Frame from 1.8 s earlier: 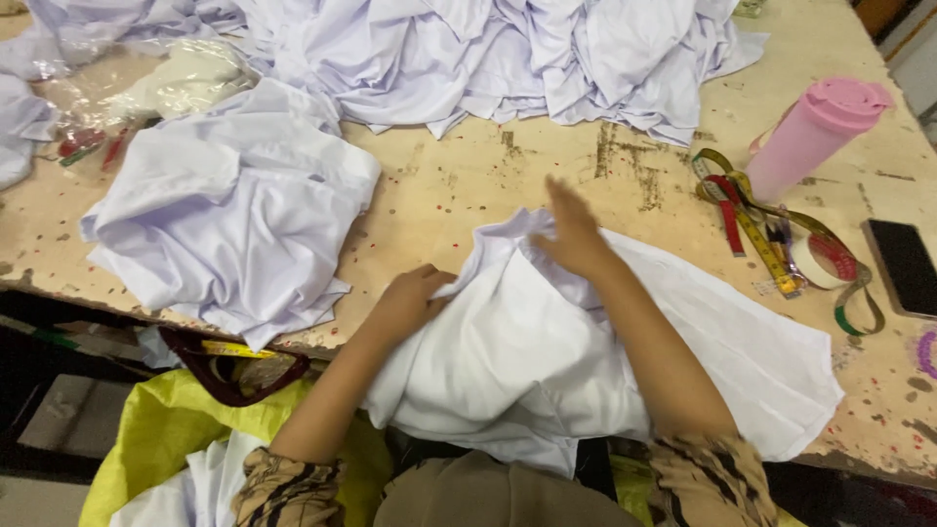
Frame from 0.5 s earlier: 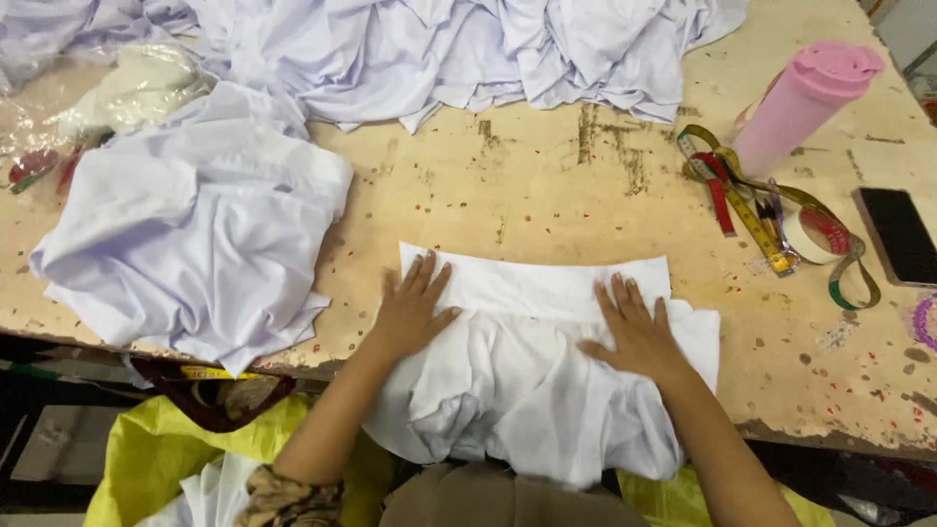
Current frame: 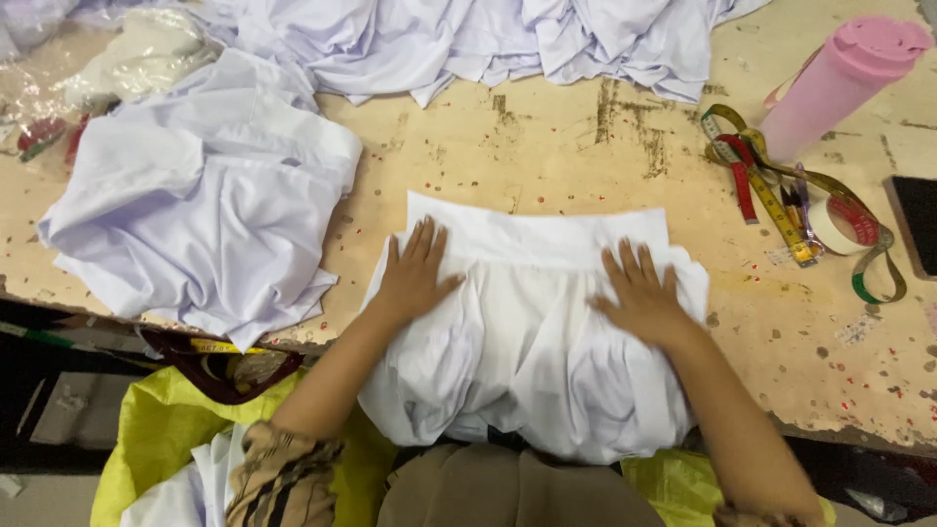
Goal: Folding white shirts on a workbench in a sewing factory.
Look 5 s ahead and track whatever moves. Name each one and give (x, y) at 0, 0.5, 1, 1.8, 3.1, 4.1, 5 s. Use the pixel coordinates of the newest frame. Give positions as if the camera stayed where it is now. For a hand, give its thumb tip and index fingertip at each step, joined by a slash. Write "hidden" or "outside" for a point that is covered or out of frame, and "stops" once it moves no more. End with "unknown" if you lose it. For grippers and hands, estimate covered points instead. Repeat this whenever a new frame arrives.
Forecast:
white short-sleeved shirt: (534, 334) (527, 300) (524, 307) (522, 340) (494, 332) (495, 365) (521, 257)
left hand: (462, 275)/(443, 230) (429, 195)/(434, 188) (415, 228)/(415, 218) (394, 260)/(412, 246) (462, 254)/(459, 243) (519, 311)/(516, 298) (609, 406)/(569, 328)
right hand: (593, 297)/(605, 253) (619, 206)/(618, 185) (647, 239)/(641, 222) (695, 278)/(690, 257) (582, 266)/(601, 264) (544, 329)/(543, 212) (643, 46)/(656, 60)

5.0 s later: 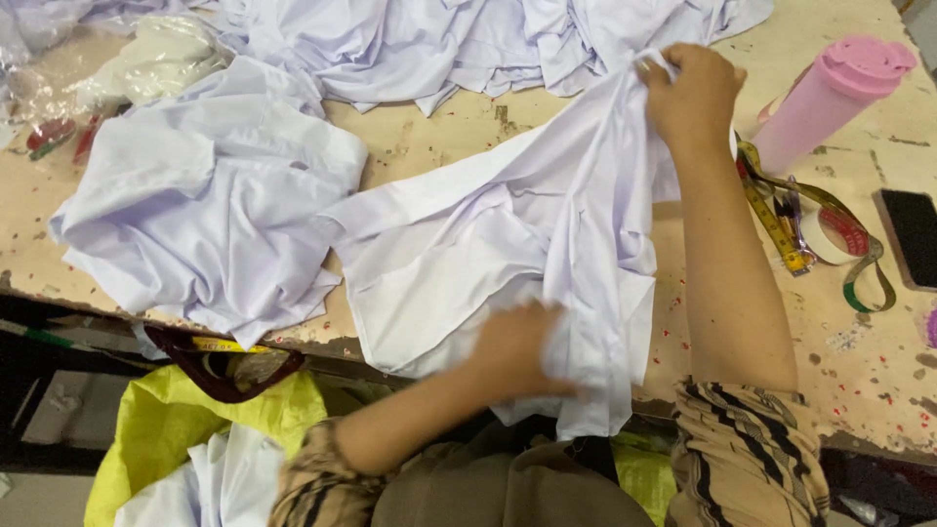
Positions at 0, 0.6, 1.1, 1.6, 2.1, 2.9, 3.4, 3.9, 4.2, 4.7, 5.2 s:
white short-sleeved shirt: (520, 256) (527, 261) (523, 260) (527, 264) (538, 278) (534, 291) (530, 291) (548, 299) (551, 306) (552, 247) (541, 223)
left hand: (603, 396)/(565, 324) (390, 248)/(388, 233) (374, 237)/(377, 235) (371, 218)/(355, 228) (409, 270)/(402, 253) (393, 247)/(388, 242) (377, 226)/(379, 226) (381, 219)/(372, 205) (366, 224)/(369, 221) (365, 266)/(369, 249) (456, 308)/(443, 270)
right hand: (637, 60)/(649, 73) (687, 184)/(701, 204) (684, 191)/(688, 198) (676, 197)/(683, 202) (682, 199)/(692, 198) (676, 199)/(685, 203) (690, 200)/(704, 216) (719, 194)/(728, 184) (735, 222)/(733, 204) (684, 49)/outside (557, 261)/(548, 220)

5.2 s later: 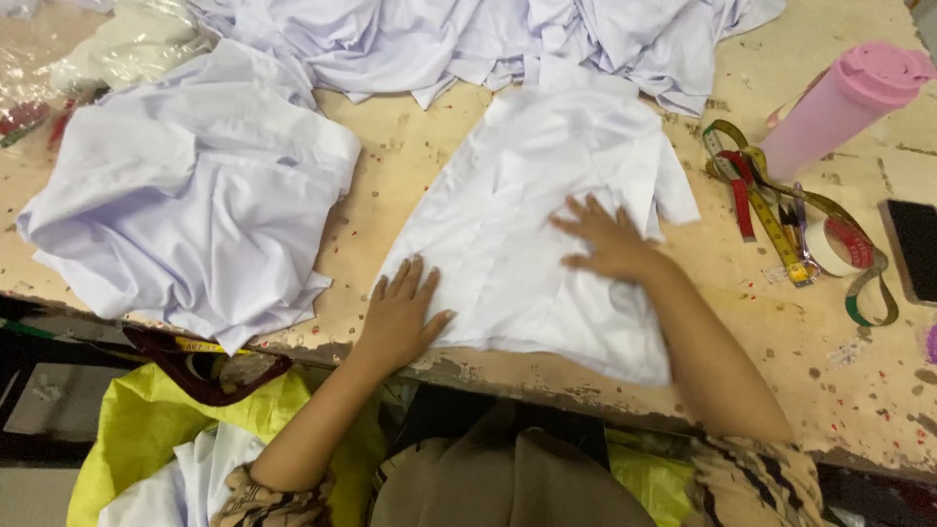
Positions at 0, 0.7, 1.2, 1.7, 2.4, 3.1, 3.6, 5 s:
white short-sleeved shirt: (542, 227) (548, 185) (536, 261) (505, 295) (529, 229) (520, 204) (520, 229) (509, 244)
left hand: (451, 314)/(439, 273) (426, 158)/(433, 146) (475, 249)/(466, 250) (450, 283)/(467, 257) (339, 112)/(308, 55) (409, 261)/(413, 229) (418, 303)/(419, 278) (381, 232)/(380, 205)
right hand: (557, 267)/(549, 223) (663, 203)/(655, 209) (681, 230)/(705, 193) (610, 269)/(642, 201) (809, 124)/(823, 102) (690, 217)/(679, 207) (642, 309)/(645, 294) (560, 284)/(550, 260)

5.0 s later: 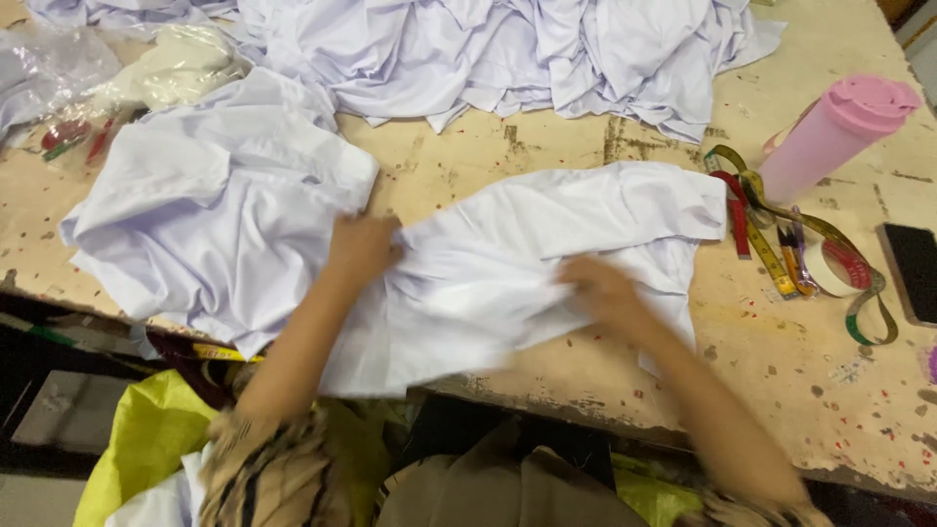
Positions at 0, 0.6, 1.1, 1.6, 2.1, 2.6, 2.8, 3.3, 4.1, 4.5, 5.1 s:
white short-sleeved shirt: (520, 263) (601, 303) (564, 305) (575, 341) (578, 339) (568, 339) (558, 344) (559, 354) (562, 357) stops
left hand: (397, 250)/(397, 225) (521, 284)/(519, 280) (480, 287)/(458, 270) (491, 328)/(485, 320) (506, 306)/(506, 310) (473, 309)/(490, 285) (413, 313)/(422, 295) (525, 324)/(522, 321) (495, 343)/(499, 328) (484, 363)/(490, 358) (449, 329)/(448, 333)
right hand: (568, 302)/(559, 280) (651, 291)/(653, 277) (718, 326)/(703, 317) (663, 328)/(661, 295) (537, 411)/(523, 398) (555, 318)/(553, 318) (573, 314)/(568, 320) (537, 348)/(548, 345) (552, 340)/(550, 333) (576, 313)/(541, 301) (606, 322)/(602, 288)

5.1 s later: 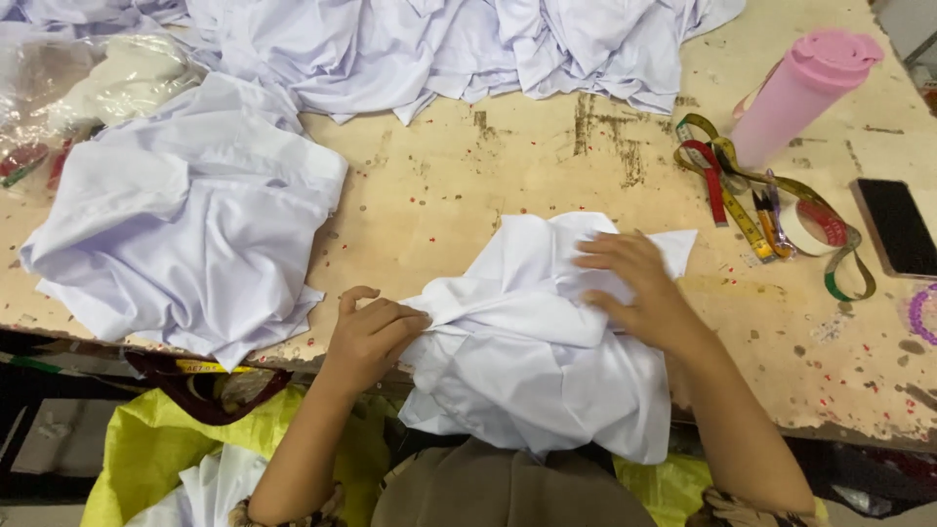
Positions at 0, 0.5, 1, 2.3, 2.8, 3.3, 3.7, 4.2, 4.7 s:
white short-sleeved shirt: (542, 340) (537, 336) (541, 336) (428, 342) (496, 301) (495, 303) (475, 313) (485, 295) (477, 308)
left hand: (423, 322)/(423, 325) (429, 299)/(427, 307) (426, 308)/(426, 313) (338, 309)/(338, 295) (448, 210)/(446, 207) (448, 226)/(454, 219) (441, 228)/(446, 218) (437, 213)/(441, 211) (436, 213)/(438, 213)
right hand: (580, 300)/(573, 266) (573, 326)/(569, 311) (560, 300)/(558, 249) (463, 320)/(463, 307) (563, 230)/(617, 168) (577, 202)/(583, 159) (513, 324)/(486, 316) (600, 245)/(597, 220) (547, 255)/(542, 252)

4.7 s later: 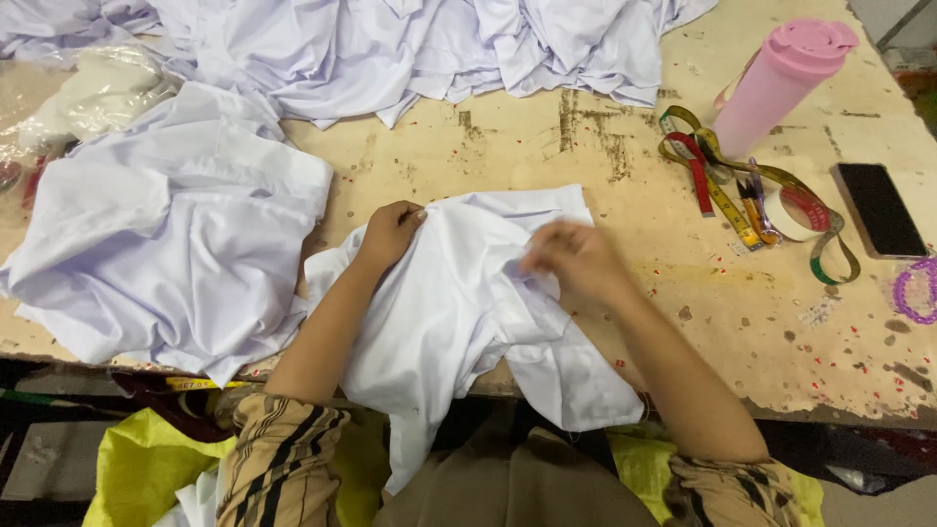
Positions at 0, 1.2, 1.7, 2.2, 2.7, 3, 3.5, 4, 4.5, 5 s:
white short-sleeved shirt: (468, 307) (480, 299) (482, 296) (463, 292) (474, 347) (474, 342) (471, 321) (495, 325) (485, 289) (492, 291)
left hand: (423, 214)/(425, 214) (418, 216)/(418, 214) (417, 215)/(416, 213) (385, 202)/(386, 196) (501, 312)/(508, 285) (498, 282)/(494, 268) (378, 237)/(391, 218) (426, 299)/(418, 288) (404, 187)/(402, 177) (418, 196)/(417, 182)
right hand: (535, 252)/(530, 249) (575, 218)/(595, 228) (558, 162)/(573, 161) (558, 173)/(569, 158) (523, 308)/(535, 287) (523, 296)/(529, 298) (630, 216)/(646, 215) (636, 194)/(646, 185) (600, 181)/(617, 158) (553, 273)/(563, 247)

